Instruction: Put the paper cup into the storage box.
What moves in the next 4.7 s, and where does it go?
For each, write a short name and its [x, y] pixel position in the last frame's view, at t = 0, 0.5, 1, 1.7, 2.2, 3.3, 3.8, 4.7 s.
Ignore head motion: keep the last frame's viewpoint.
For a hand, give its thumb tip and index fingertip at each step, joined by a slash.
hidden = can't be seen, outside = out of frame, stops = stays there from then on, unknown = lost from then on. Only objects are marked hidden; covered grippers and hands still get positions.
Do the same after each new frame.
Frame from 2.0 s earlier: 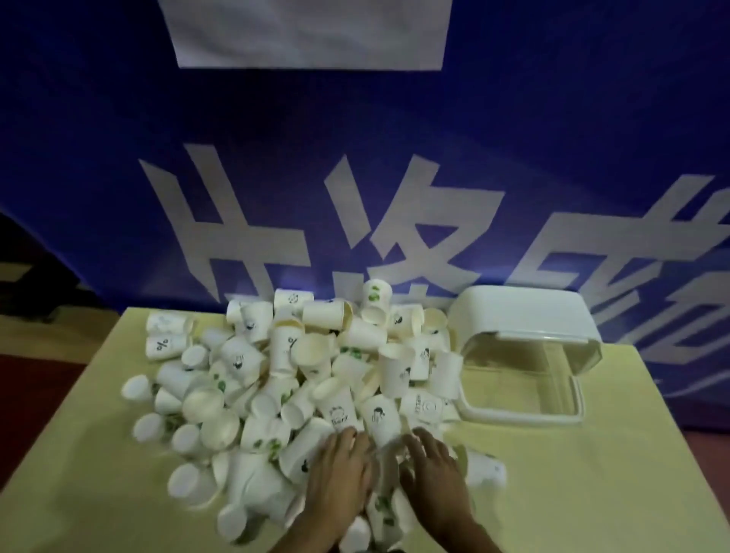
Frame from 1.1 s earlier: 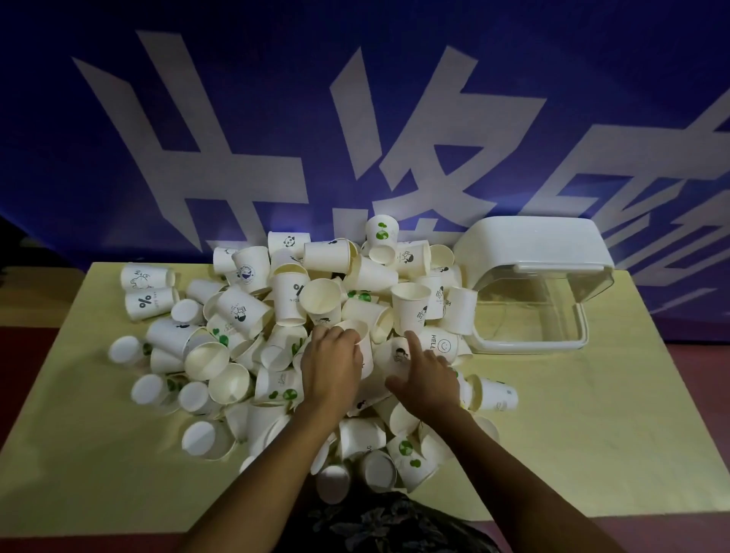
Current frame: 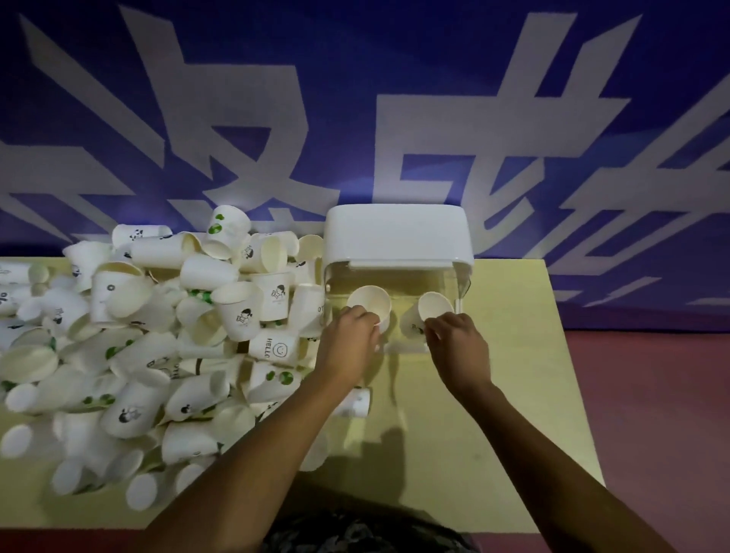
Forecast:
white paper cup: [368, 307] [385, 312] [382, 311] [382, 311] [382, 311] hidden hidden hidden
paper cup with green leaves: [274, 381] [274, 381] [274, 381] [279, 375] [353, 317] [379, 311] stops
white printed paper cup: [352, 402] [352, 402] [352, 402] [358, 394] [423, 327] [436, 322] stops
white paper cup: hidden hidden hidden hidden hidden hidden [261, 431] [278, 415]
white paper cup: [313, 452] [313, 452] [313, 452] [313, 452] [313, 452] [313, 452] [309, 446] [331, 443]
left hand: [371, 323]/[374, 322] [382, 336]/[392, 327] [288, 383]/[273, 368] [272, 389]/[273, 385] [349, 354]/[354, 348] [364, 339]/[370, 330] [251, 419]/[255, 406] [282, 428]/[288, 439]
right hand: [432, 335]/[431, 336] [442, 349]/[436, 341] [380, 391]/[366, 381] [356, 418]/[352, 413] [421, 357]/[421, 352] [417, 357]/[412, 342] [335, 463]/[315, 451] [340, 484]/[335, 483]

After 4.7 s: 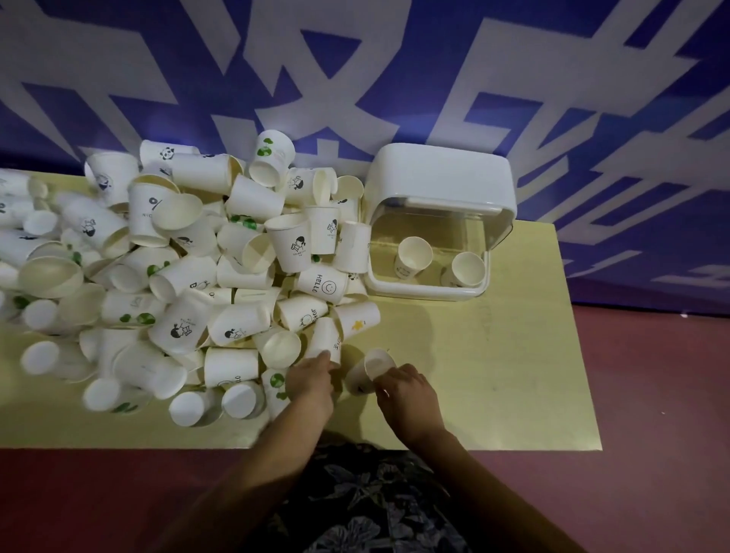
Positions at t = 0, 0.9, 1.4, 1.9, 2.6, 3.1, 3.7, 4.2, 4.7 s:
white paper cup: [324, 342] [421, 235] [426, 241] [414, 260] [415, 259] [415, 259] [415, 259] hidden hidden
white paper cup: [371, 371] [480, 259] [479, 258] [470, 266] [468, 265] [468, 265] [468, 265] hidden hidden
white paper cup: [278, 347] [278, 347] [278, 347] [278, 347] [278, 347] [284, 351] [373, 290] [426, 245] [421, 262]
paper cup with yellow print: [357, 318] [357, 318] [357, 318] [357, 318] [375, 334] [387, 344] [436, 285] [509, 243] [481, 255]
left hand: [327, 354]/[334, 364] [430, 251]/[429, 256] [434, 259]/[432, 260] [424, 271]/[423, 273] [320, 336]/[311, 328] [269, 342]/[268, 334] [352, 276]/[351, 285] [410, 237]/[411, 243] [407, 250]/[401, 259]
right hand: [385, 404]/[382, 402] [489, 282]/[487, 278] [490, 284]/[483, 283] [476, 296]/[467, 287] [413, 380]/[378, 356] [392, 367]/[398, 362] [432, 311]/[428, 302] [499, 275]/[493, 264] [477, 283]/[468, 278]

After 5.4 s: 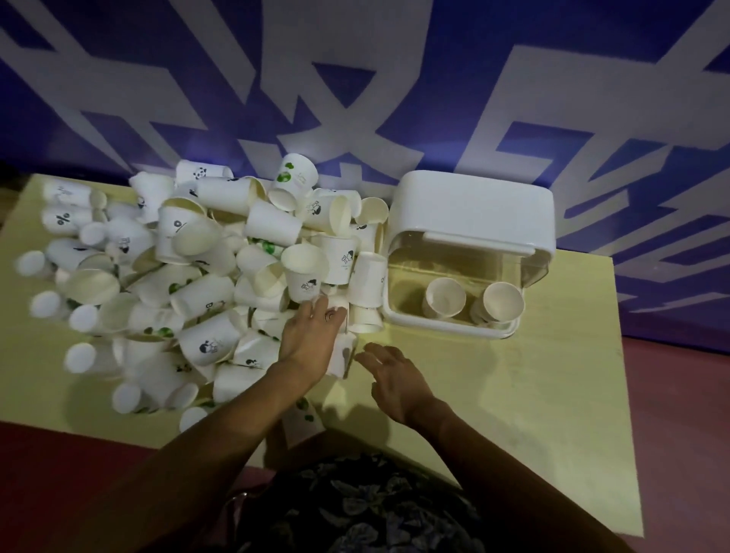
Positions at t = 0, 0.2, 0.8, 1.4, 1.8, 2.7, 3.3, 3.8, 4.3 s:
paper cup with cartoon girl: [303, 271] [303, 271] [325, 322] [438, 279] [444, 291] [444, 293] [444, 293] hidden hidden
white printed paper cup: [340, 355] [347, 360] [367, 374] [511, 307] [502, 305] [502, 305] [502, 305] [502, 305] hidden
white paper cup: hidden hidden [297, 288] [297, 288] [297, 288] [297, 288] [292, 292] [390, 281] [450, 284]
paper cup with hello smiley: [341, 310] [341, 310] [341, 310] [341, 310] [341, 310] [341, 310] [364, 288] [456, 301] [524, 300]
left hand: [320, 338]/[336, 308] [323, 345]/[337, 303] [320, 348]/[319, 346] [431, 304]/[437, 301] [436, 315]/[445, 313] [350, 307]/[346, 289] [297, 313]/[301, 306] [393, 301]/[394, 301] [456, 297]/[454, 301]
right hand: [381, 386]/[357, 355] [360, 388]/[326, 357] [386, 363]/[381, 352] [535, 324]/[535, 307] [535, 311]/[542, 296] [416, 330]/[415, 329] [368, 304]/[371, 307] [465, 324]/[460, 327] [522, 324]/[513, 326]

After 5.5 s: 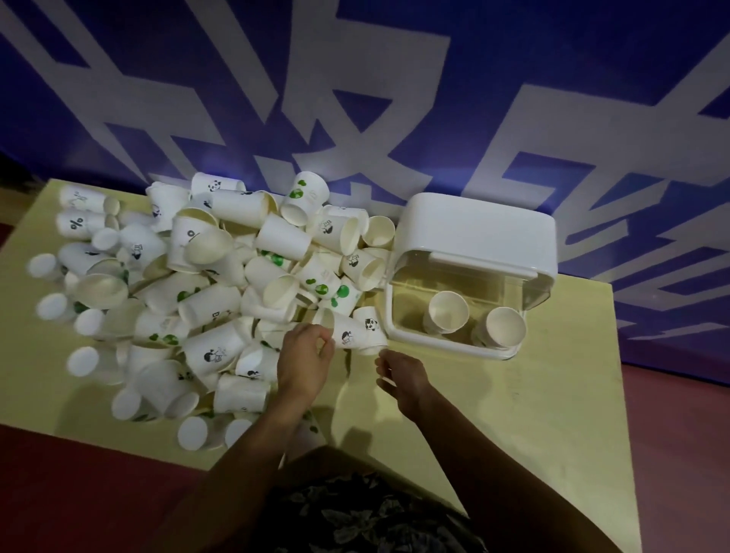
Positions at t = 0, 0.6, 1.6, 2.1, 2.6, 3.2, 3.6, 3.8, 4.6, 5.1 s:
paper cup with cartoon girl: [339, 331] [312, 323] [459, 295] [450, 310] [460, 316] [460, 316] [460, 316] [460, 316] hidden hidden
paper cup with panda print: [368, 330] [373, 348] [527, 319] [507, 323] [505, 327] [505, 327] [505, 327] [505, 327] [505, 327] hidden
white paper cup: hidden hidden [254, 431] [254, 431] [254, 431] [265, 423] [273, 418] [314, 384] [478, 301] [468, 307]
paper cup with green leaves: [306, 437] [306, 437] [306, 437] [306, 437] [306, 437] [295, 433] [315, 399] [351, 376] [536, 311] [520, 322]
left hand: [332, 342]/[331, 340] [315, 348]/[318, 342] [460, 314]/[466, 317] [450, 328]/[456, 327] [452, 340]/[454, 331] [250, 434]/[250, 403] [269, 411]/[266, 393] [301, 382]/[297, 362] [474, 318]/[473, 318] [474, 319]/[471, 323]
right hand: [381, 356]/[375, 360] [389, 362]/[386, 367] [523, 348]/[515, 340] [508, 351]/[499, 348] [488, 355]/[485, 345] [309, 447]/[308, 457] [322, 419]/[339, 412] [344, 401]/[371, 387] [546, 335]/[544, 325] [528, 352]/[518, 347]

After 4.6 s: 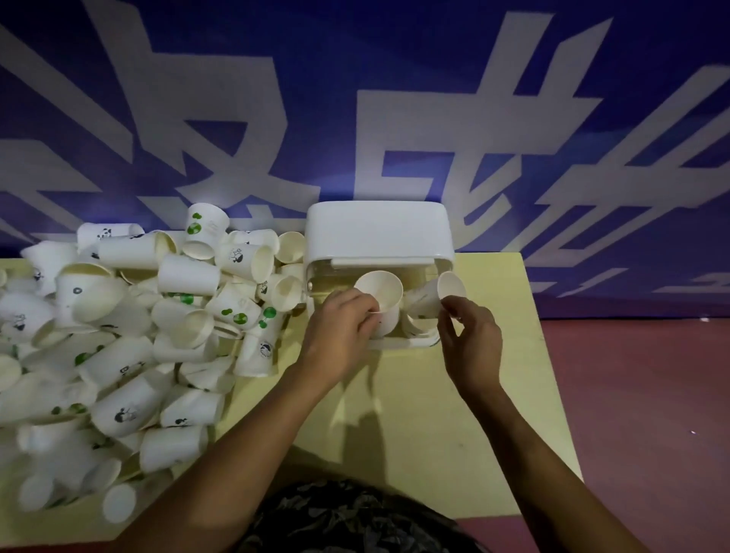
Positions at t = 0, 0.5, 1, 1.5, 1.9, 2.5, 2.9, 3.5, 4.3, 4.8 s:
white paper cup: [379, 298] [382, 303] [383, 312] [385, 314] [385, 314] [385, 314] [385, 314] [385, 314] hidden hidden
paper cup with green leaves: [435, 295] [431, 308] [423, 309] [418, 316] [418, 316] [418, 316] [418, 316] hidden hidden hidden
paper cup with cartoon print: [131, 404] [131, 404] [131, 404] [131, 404] [133, 400] [155, 411] [224, 352] [357, 299] [383, 309] [383, 310]
paper cup with smiley print: hidden hidden hidden hidden hidden [214, 414] [283, 364] [434, 304] [424, 310] [424, 313]
paper cup with black print: [192, 408] [192, 408] [192, 408] [192, 408] [192, 408] [192, 408] [192, 408] [192, 408] [264, 417] [308, 423]
left hand: [375, 315]/[374, 315] [385, 314]/[385, 319] [385, 328]/[384, 319] [193, 407]/[195, 392] [105, 418]/[95, 400] [131, 422]/[135, 396] [215, 380]/[223, 364] [359, 325]/[368, 319] [377, 324]/[390, 319] [240, 440]/[242, 411]
right hand: [446, 315]/[442, 307] [442, 334]/[432, 332] [420, 340]/[412, 327] [276, 422]/[269, 419] [173, 469]/[142, 444] [215, 437]/[218, 433] [284, 388]/[285, 384] [428, 334]/[423, 322] [425, 336]/[419, 319] [340, 447]/[307, 417]

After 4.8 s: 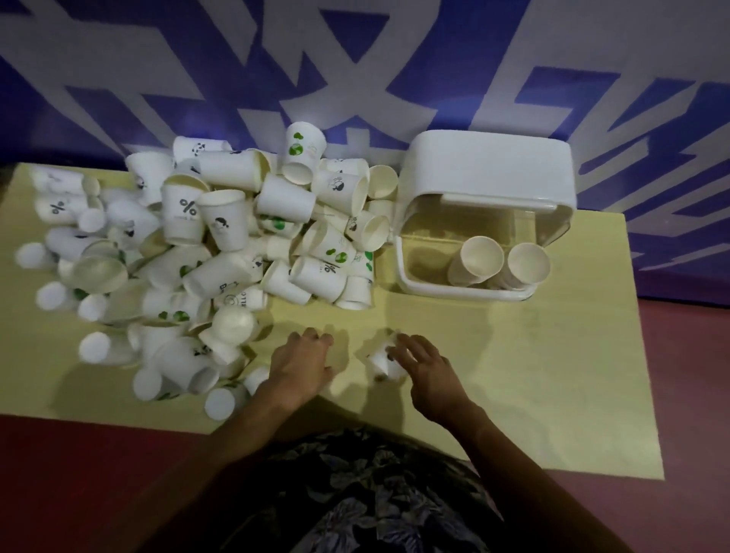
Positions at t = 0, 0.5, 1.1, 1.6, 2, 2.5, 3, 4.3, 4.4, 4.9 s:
paper cup with green leaves: [260, 380] [286, 388] [306, 360] [331, 334] [412, 269] [500, 244] [485, 256] [477, 255] stops
paper cup with black print: [387, 359] [365, 368] [359, 358] [365, 371] [468, 287] [554, 252] [528, 262] stops
paper cup with percent sign: [318, 277] [318, 277] [318, 277] [318, 277] [318, 277] [318, 277] [318, 277] [311, 271] [310, 273] [317, 301]
white printed paper cup: [355, 291] [355, 291] [355, 291] [355, 291] [355, 291] [355, 291] [355, 291] [364, 280] [366, 279] [389, 293]
left hand: [332, 364]/[332, 338] [292, 393]/[292, 366] [312, 380]/[314, 358] [331, 349]/[338, 343] [414, 288]/[417, 282] [498, 259]/[498, 263] [480, 276]/[490, 269] [298, 278]/[319, 291] [300, 277]/[311, 287] [310, 303]/[304, 306]
right hand: [424, 385]/[392, 353] [359, 381]/[378, 364] [365, 387]/[358, 346] [379, 355]/[384, 365] [471, 303]/[466, 295] [555, 278]/[545, 273] [537, 295]/[519, 284] [373, 291]/[370, 287] [370, 286]/[371, 284] [391, 302]/[399, 289]

